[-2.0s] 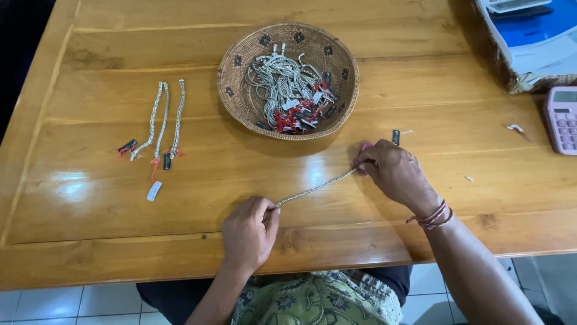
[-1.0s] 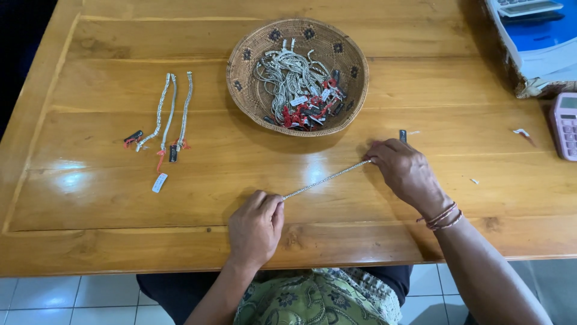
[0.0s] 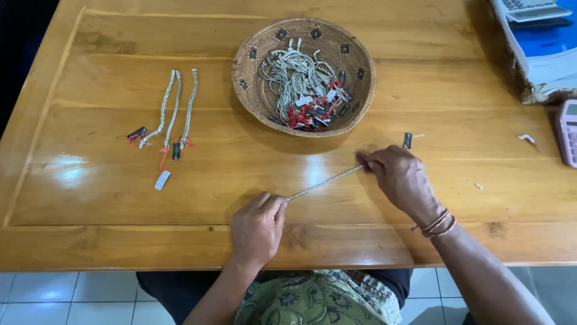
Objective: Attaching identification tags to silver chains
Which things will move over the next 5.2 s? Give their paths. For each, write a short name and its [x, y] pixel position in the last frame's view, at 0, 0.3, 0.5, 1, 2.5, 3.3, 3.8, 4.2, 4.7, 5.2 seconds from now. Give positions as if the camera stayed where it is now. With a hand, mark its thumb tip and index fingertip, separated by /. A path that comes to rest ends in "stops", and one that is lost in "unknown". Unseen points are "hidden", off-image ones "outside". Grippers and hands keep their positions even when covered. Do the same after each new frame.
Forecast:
silver chain with red string and black tag: [328, 181] [332, 179] [309, 189] [328, 184] [325, 188] [328, 188] [315, 188] [300, 177] [291, 172] [297, 167]
maroon polishing cloth: [363, 159] [284, 194] [311, 182] [358, 159] [351, 174] [364, 172] [346, 170] [302, 196] [295, 196] [297, 192]
left hand: [283, 203]/[285, 206] [281, 203]/[284, 208] [282, 205]/[283, 206] [287, 205]/[286, 198] [281, 203]/[282, 209] [280, 205]/[281, 209] [283, 191]/[281, 190] [295, 171]/[298, 173] outside/[533, 292] [376, 305]/[381, 267]
right hand: [370, 164]/[369, 162] [290, 198]/[290, 204] [312, 183]/[326, 197] [368, 164]/[364, 158] [355, 176]/[354, 178] [368, 177]/[367, 174] [363, 154]/[352, 156] [293, 192]/[289, 188] [292, 181]/[291, 187] [297, 178]/[297, 180]

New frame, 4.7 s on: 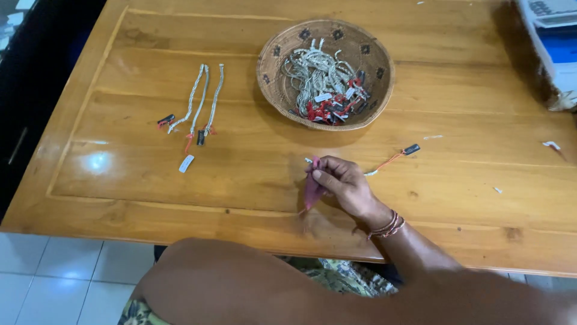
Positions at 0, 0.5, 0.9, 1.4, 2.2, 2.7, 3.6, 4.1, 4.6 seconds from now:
silver chain with red string and black tag: [310, 162] [316, 157] [309, 150] [329, 170] [323, 171] [333, 166] [328, 191] [327, 191] [333, 194]
maroon polishing cloth: [313, 185] [315, 181] [316, 167] [332, 148] [343, 138] [338, 152] [336, 162] [351, 150] [342, 154]
left hand: [538, 313]/[546, 262] [390, 273]/[396, 239] [314, 157]/[316, 139] [330, 129]/[333, 141] [319, 141]/[334, 140] [335, 158]/[347, 125] [335, 151]/[342, 154] [326, 149]/[334, 153] [333, 156]/[343, 160]
right hand: [311, 170]/[310, 176] [316, 167]/[315, 169] [310, 167]/[303, 164] [348, 140]/[342, 151] [362, 134]/[343, 132] [338, 149]/[332, 155] [336, 145]/[333, 140] [359, 131]/[348, 136] [345, 141]/[337, 155]

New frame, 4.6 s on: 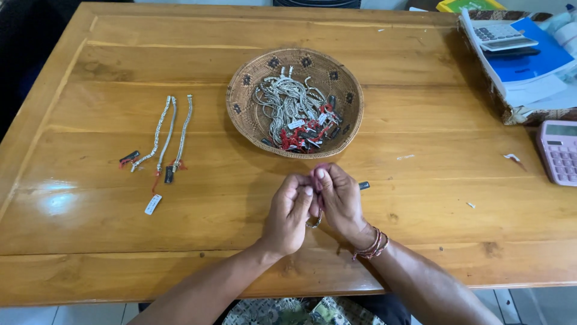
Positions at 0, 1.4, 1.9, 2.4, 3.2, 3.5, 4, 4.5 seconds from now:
left hand: [309, 186]/[319, 189] [305, 187]/[312, 190] [310, 188]/[317, 194] [308, 185]/[317, 197] [306, 181]/[314, 191] [307, 182]/[315, 194] [316, 190]/[320, 201] [304, 183]/[313, 188]
right hand: [320, 169]/[313, 184] [309, 176]/[307, 186] [316, 171]/[310, 179] [312, 176]/[309, 178] [306, 188]/[305, 182] [307, 184]/[304, 184] [320, 167]/[315, 184] [323, 172]/[312, 166]

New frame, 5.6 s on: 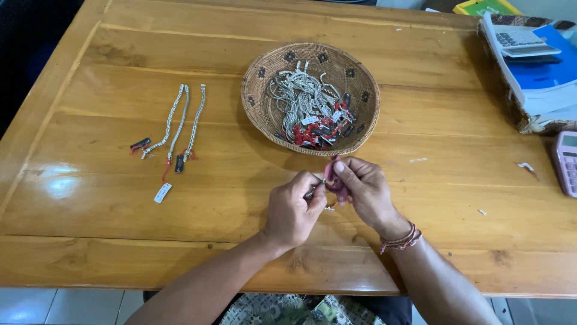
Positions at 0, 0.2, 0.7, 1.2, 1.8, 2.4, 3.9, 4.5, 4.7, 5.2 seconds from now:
silver chain with red string and black tag: [313, 190] [310, 191] [314, 194] [314, 194] [323, 193] [324, 205] [324, 198] [311, 198] [315, 192] [323, 189]
maroon polishing cloth: [335, 180] [324, 180] [326, 176] [329, 180] [340, 174] [334, 181] [333, 183] [335, 185] [333, 183] [340, 178]
left hand: [322, 187]/[319, 189] [318, 189]/[315, 190] [321, 190]/[321, 192] [328, 188]/[331, 193] [320, 179]/[327, 190] [333, 178]/[337, 195] [331, 184]/[336, 187] [308, 169]/[311, 167] [316, 174]/[317, 173] [326, 184]/[329, 181]
right hand: [335, 163]/[329, 175] [327, 176]/[320, 176] [323, 177]/[321, 176] [329, 173]/[327, 179] [347, 160]/[328, 165] [329, 175]/[323, 176] [330, 171]/[326, 172] [334, 178]/[327, 173] [330, 183]/[333, 172] [343, 161]/[339, 172]

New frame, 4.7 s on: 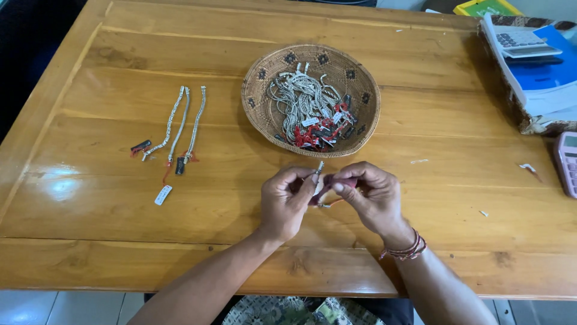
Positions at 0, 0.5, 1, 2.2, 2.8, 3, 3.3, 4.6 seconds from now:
left hand: [317, 176]/[318, 174] [327, 186]/[330, 182] [329, 178]/[331, 174] [330, 189]/[328, 195] [329, 187]/[335, 192] [329, 186]/[330, 190] [325, 190]/[324, 194] [322, 191]/[320, 199]
right hand: [331, 185]/[334, 174] [344, 162]/[340, 174] [331, 186]/[328, 184] [336, 174]/[332, 178] [338, 174]/[331, 174] [342, 169]/[330, 172] [335, 172]/[323, 184] [323, 178]/[325, 192]

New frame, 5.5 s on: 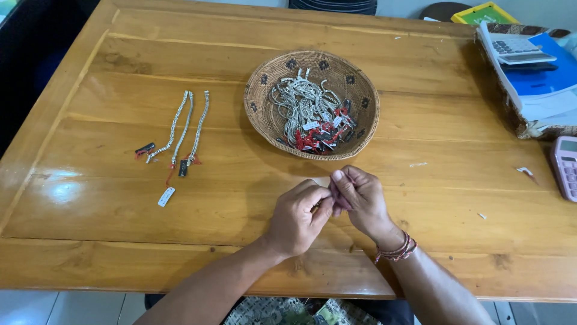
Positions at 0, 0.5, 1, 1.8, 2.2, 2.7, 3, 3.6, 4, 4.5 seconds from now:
silver chain with red string and black tag: [320, 206] [315, 195] [311, 197] [315, 211] [312, 205] [320, 196] [318, 197] [309, 202] [305, 200] [299, 198]
maroon polishing cloth: [337, 193] [354, 176] [335, 182] [336, 191] [336, 178] [327, 197] [327, 199] [323, 204] [314, 206] [313, 201]
left hand: [333, 197]/[331, 202] [316, 182]/[321, 185] [315, 181]/[320, 171] [320, 187]/[322, 184] [320, 195]/[316, 189] [329, 203]/[328, 199] [327, 205]/[327, 202] [316, 189]/[318, 188] [312, 183]/[316, 185] [310, 176]/[311, 170]
right hand: [337, 172]/[332, 190] [359, 156]/[347, 168] [326, 177]/[326, 178] [328, 191]/[329, 189] [347, 179]/[338, 174] [328, 182]/[328, 189] [328, 188]/[335, 196] [321, 191]/[317, 206] [314, 199]/[311, 210] [316, 198]/[309, 205]

